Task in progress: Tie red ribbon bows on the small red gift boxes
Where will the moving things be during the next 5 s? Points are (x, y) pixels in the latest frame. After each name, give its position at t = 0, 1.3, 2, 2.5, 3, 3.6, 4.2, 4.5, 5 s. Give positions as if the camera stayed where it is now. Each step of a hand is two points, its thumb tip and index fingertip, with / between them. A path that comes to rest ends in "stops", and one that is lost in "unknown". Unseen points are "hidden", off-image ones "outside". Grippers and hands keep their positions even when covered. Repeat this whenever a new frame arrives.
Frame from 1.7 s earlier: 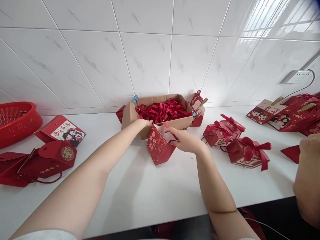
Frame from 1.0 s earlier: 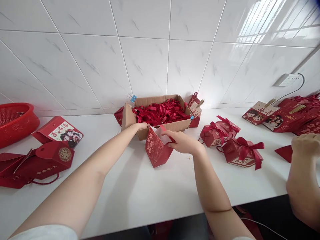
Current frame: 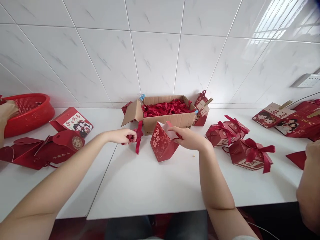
right hand: (175, 140)/(167, 133) (180, 142)/(166, 133) (180, 141)/(166, 127) (163, 152)/(165, 128) (171, 141)/(171, 129) (172, 129)/(168, 124) (171, 130)/(165, 125) (171, 128)/(165, 125) (166, 125)/(167, 127)

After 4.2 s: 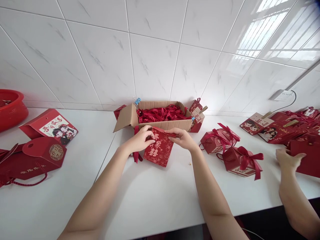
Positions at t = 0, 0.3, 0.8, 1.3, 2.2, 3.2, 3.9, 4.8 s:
red gift box with gold floral print: (159, 147) (160, 147) (160, 149) (159, 149) (159, 151) (159, 159) (158, 151) (165, 150)
left hand: (156, 140)/(152, 142) (156, 141)/(153, 142) (157, 142)/(153, 143) (157, 140)/(155, 142) (159, 141)/(158, 143) (150, 161)/(150, 164) (152, 151)/(150, 154) (160, 143)/(159, 144)
right hand: (170, 138)/(164, 132) (170, 136)/(164, 133) (166, 133)/(165, 134) (166, 133)/(165, 133) (164, 135)/(165, 134) (163, 151)/(163, 155) (159, 139)/(159, 141) (169, 137)/(170, 143)

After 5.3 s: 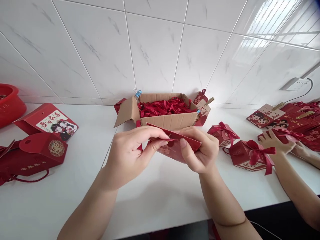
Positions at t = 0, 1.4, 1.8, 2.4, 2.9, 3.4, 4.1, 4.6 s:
red gift box with gold floral print: (173, 143) (172, 138) (179, 147) (173, 145) (168, 148) (164, 148) (169, 146) (168, 147)
short red handle loop: (169, 141) (170, 148) (173, 146) (158, 136) (148, 134) (142, 157) (149, 156) (156, 149)
left hand: (164, 142)/(168, 140) (163, 143)/(169, 147) (164, 142)/(169, 144) (167, 141)/(159, 120) (151, 136)/(154, 133) (133, 144)/(140, 145) (154, 166)/(166, 155) (154, 147)/(164, 142)
right hand: (182, 140)/(174, 140) (185, 152)/(176, 147) (175, 152)/(178, 146) (181, 130)/(186, 129) (170, 141)/(174, 140) (172, 160)/(174, 165) (172, 164)/(174, 168) (171, 162)/(171, 165)

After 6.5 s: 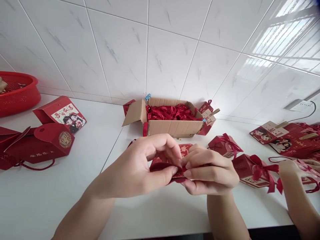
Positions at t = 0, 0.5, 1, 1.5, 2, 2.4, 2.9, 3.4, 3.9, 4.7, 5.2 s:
red gift box with gold floral print: (173, 162) (172, 160) (179, 147) (180, 147) (181, 146) (181, 145) (181, 145) (181, 145) (179, 153) (171, 149) (166, 159)
short red handle loop: (160, 167) (160, 164) (163, 168) (164, 163) (162, 162) (162, 160) (160, 157) (160, 158) (161, 154) (168, 130) (169, 137)
left hand: (172, 169)/(180, 165) (171, 164)/(184, 168) (170, 176)/(184, 168) (168, 162)/(175, 163) (170, 161)/(176, 160) (170, 160)/(177, 158) (171, 160)/(175, 155) (170, 157)/(174, 158) (172, 157)/(183, 134) (167, 128)/(166, 127) (172, 130)/(171, 131)
right hand: (184, 178)/(186, 181) (183, 173)/(185, 178) (184, 170)/(185, 174) (182, 166)/(185, 171) (183, 163)/(186, 167) (183, 163)/(186, 166) (180, 161)/(184, 163) (182, 160)/(184, 164) (179, 156)/(184, 157) (176, 136)/(182, 135) (166, 144)/(167, 140)

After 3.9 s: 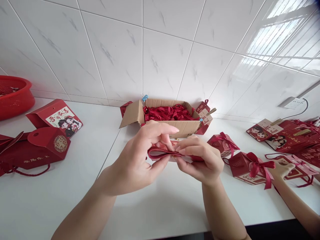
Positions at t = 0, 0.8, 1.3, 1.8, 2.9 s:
red gift box with gold floral print: (175, 153) (168, 150) (163, 159) (162, 158) (164, 153)
short red handle loop: (158, 155) (165, 131) (166, 137) (165, 135) (167, 137)
left hand: (168, 157)/(178, 135) (164, 129)/(163, 128) (169, 131)/(168, 131) (168, 128)/(167, 128) (170, 131)/(171, 129)
right hand: (176, 156)/(181, 157) (173, 137)/(179, 135) (164, 144)/(164, 141) (165, 144)/(167, 142) (169, 143)/(168, 141)

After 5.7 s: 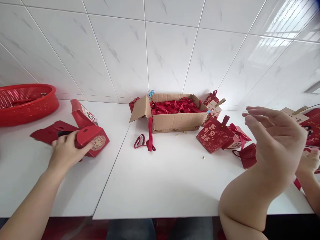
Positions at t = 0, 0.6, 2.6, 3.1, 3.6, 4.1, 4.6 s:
stack of red boxes with gold emblem: (74, 138) (149, 142) (153, 138) stops
red gift box with couple illustration: (84, 115) (84, 115) hidden hidden (182, 180) (183, 183) (181, 189)
red strap with gold fastener: hidden hidden hidden hidden (176, 139) (191, 129) (179, 130)
left hand: (92, 144)/(85, 133) (153, 158)/(152, 140) unknown
right hand: (246, 120)/(250, 112) (240, 120)/(242, 115) (180, 137)/(175, 132) (173, 138)/(172, 138) (180, 140)/(178, 140) (197, 137)/(195, 137) (187, 136)/(183, 136)

